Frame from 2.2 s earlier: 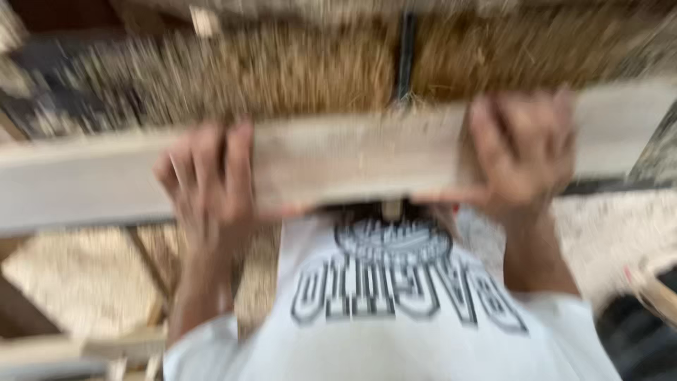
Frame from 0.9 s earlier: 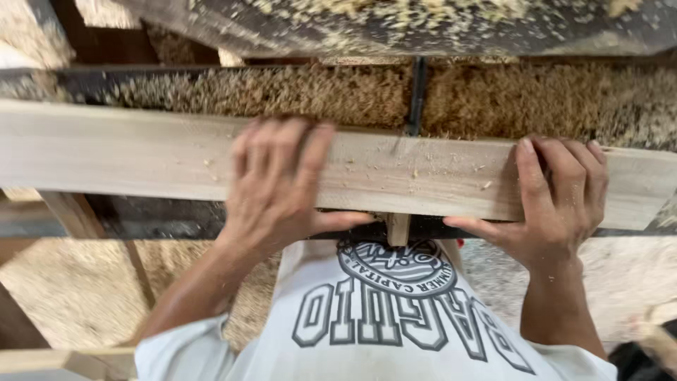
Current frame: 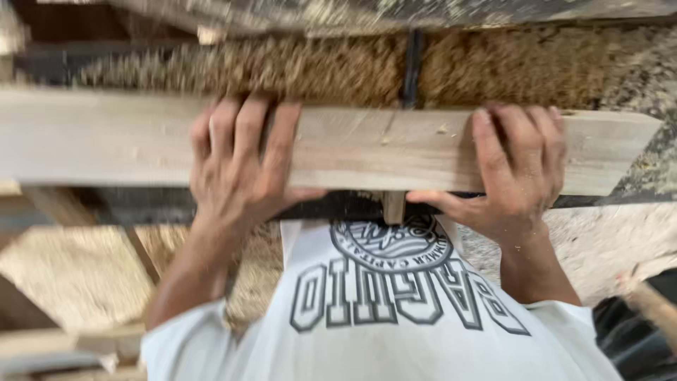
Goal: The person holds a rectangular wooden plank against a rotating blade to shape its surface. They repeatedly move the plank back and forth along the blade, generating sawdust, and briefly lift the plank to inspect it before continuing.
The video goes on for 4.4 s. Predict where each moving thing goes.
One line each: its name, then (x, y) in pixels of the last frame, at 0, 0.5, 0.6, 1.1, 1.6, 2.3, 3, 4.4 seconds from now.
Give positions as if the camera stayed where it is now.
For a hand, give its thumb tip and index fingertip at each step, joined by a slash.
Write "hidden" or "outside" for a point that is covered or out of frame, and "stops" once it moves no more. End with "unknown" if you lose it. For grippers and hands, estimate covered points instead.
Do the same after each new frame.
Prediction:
pale rectangular wooden plank: (227, 144) (233, 146) (230, 153) (279, 149) (220, 165) (270, 149) (261, 196) (362, 168)
left hand: (340, 190)/(293, 105) (344, 195)/(302, 105) (333, 194)/(280, 106) (379, 182)/(344, 104) (321, 198)/(273, 123) (376, 188)/(338, 110) (359, 226)/(327, 174) (339, 204)/(292, 133)
right hand: (414, 197)/(479, 118) (422, 190)/(490, 112) (410, 193)/(472, 118) (449, 185)/(512, 103) (404, 193)/(460, 115) (455, 186)/(517, 112) (448, 233)/(510, 181) (420, 219)/(488, 135)

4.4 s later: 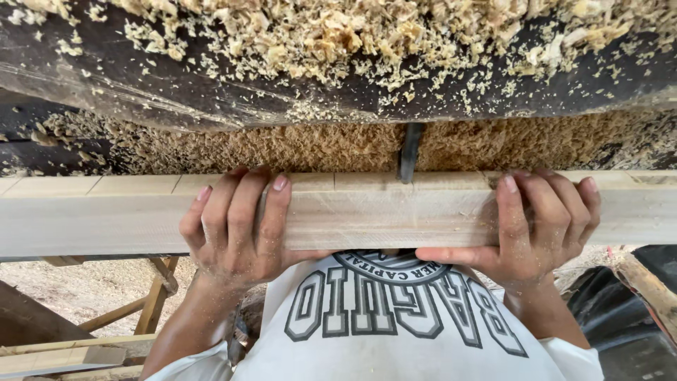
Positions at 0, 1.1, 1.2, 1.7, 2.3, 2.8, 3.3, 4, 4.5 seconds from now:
pale rectangular wooden plank: (360, 212) (366, 185) (366, 187) (365, 211) (367, 211) (365, 206) (373, 190) (371, 208) (370, 201)
left hand: (335, 250)/(282, 179) (341, 224)/(274, 150) (346, 226)/(279, 156) (354, 252)/(293, 181) (356, 251)/(293, 180) (358, 244)/(293, 175) (349, 226)/(285, 158) (359, 250)/(302, 179) (348, 241)/(296, 165)
right hand: (419, 259)/(497, 180) (430, 233)/(512, 155) (432, 229)/(512, 154) (429, 255)/(502, 185) (428, 257)/(505, 178) (441, 251)/(513, 168) (440, 240)/(523, 157) (437, 252)/(515, 177) (439, 243)/(526, 164)

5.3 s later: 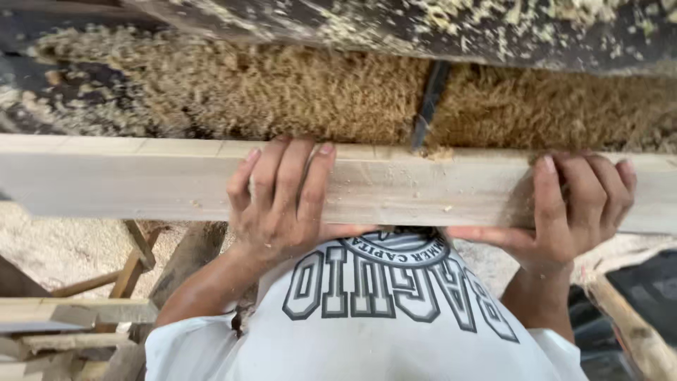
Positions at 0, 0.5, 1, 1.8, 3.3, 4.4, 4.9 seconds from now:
pale rectangular wooden plank: (386, 186) (389, 184) (390, 177) (394, 189) (370, 164) (392, 191) (399, 185)
left hand: (373, 226)/(321, 149) (373, 222)/(324, 143) (370, 214)/(325, 132) (350, 231)/(292, 151) (351, 201)/(269, 126) (341, 224)/(282, 157) (351, 220)/(288, 149)
right hand: (458, 229)/(539, 157) (459, 236)/(542, 157) (461, 225)/(551, 144) (468, 227)/(550, 153) (487, 201)/(569, 124) (483, 224)/(573, 151) (474, 232)/(562, 159)

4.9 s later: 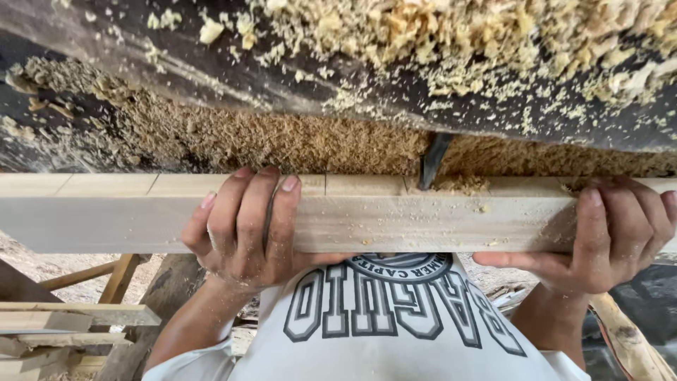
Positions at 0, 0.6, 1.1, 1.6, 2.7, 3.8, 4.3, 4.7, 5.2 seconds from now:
pale rectangular wooden plank: (405, 215) (405, 209) (403, 199) (405, 210) (414, 206) (395, 201) (392, 188) (399, 189) (393, 175)
left hand: (355, 253)/(291, 181) (343, 246)/(283, 163) (341, 235)/(283, 144) (359, 250)/(295, 179) (362, 248)/(298, 168) (355, 253)/(295, 175) (325, 225)/(262, 130) (350, 204)/(317, 115) (387, 237)/(377, 140)
right hand: (480, 260)/(578, 196) (471, 256)/(577, 186) (474, 248)/(592, 184) (500, 241)/(606, 169) (485, 252)/(594, 181) (485, 216)/(598, 134) (446, 233)/(554, 165) (471, 251)/(586, 191) (495, 211)/(615, 162)

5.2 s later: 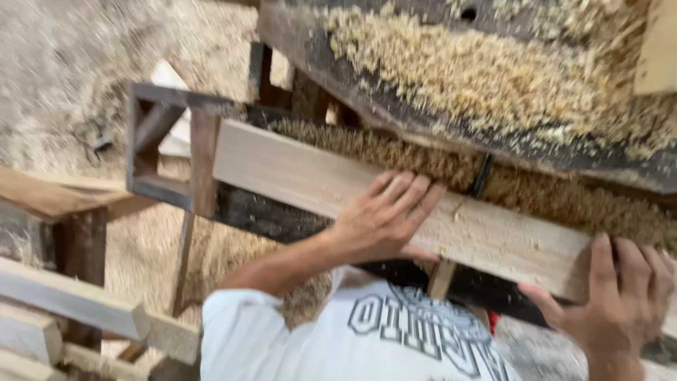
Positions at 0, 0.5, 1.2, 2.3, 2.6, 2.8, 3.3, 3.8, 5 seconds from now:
pale rectangular wooden plank: (439, 225) (423, 231) (478, 237) (601, 302) (595, 291) (581, 282) (589, 269) (592, 266) (605, 272)
left hand: (433, 263)/(434, 184) (394, 256)/(386, 177) (438, 261)/(427, 180) (413, 298)/(390, 224) (408, 300)/(381, 229) (399, 291)/(373, 218) (395, 274)/(367, 201) (394, 269)/(368, 197) (407, 277)/(377, 205)
right hand: (519, 277)/(597, 235) (473, 283)/(539, 228) (512, 286)/(587, 233) (479, 319)/(556, 260) (466, 325)/(542, 271) (463, 317)/(539, 264) (474, 312)/(541, 254) (477, 302)/(547, 248) (495, 298)/(561, 244)

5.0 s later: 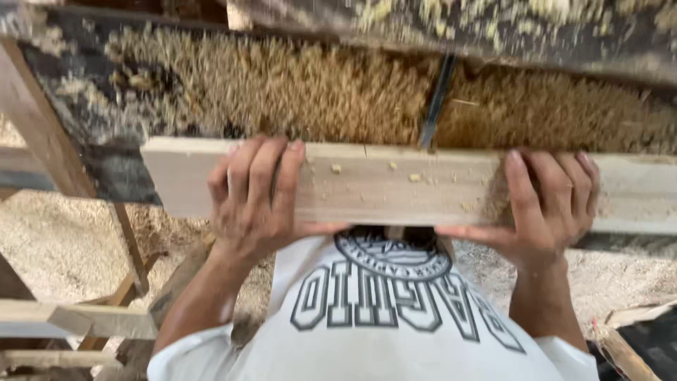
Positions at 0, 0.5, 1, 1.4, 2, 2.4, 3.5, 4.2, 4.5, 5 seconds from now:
pale rectangular wooden plank: (555, 192) (559, 175) (557, 174) (563, 169) (570, 184) (567, 181) (578, 163) (579, 181) (577, 174) (583, 157)
left hand: (349, 224)/(297, 151) (347, 222)/(294, 149) (346, 217)/(296, 134) (343, 201)/(293, 117) (357, 225)/(307, 155) (355, 222)/(307, 155) (360, 205)/(309, 122) (361, 226)/(316, 157) (363, 222)/(316, 151) (368, 216)/(320, 144)
right hand: (442, 226)/(511, 159) (442, 239)/(510, 166) (434, 229)/(509, 156) (444, 211)/(523, 141) (460, 225)/(525, 152) (456, 237)/(519, 167) (462, 220)/(534, 141) (466, 235)/(530, 164) (469, 236)/(533, 164) (471, 231)/(534, 151)

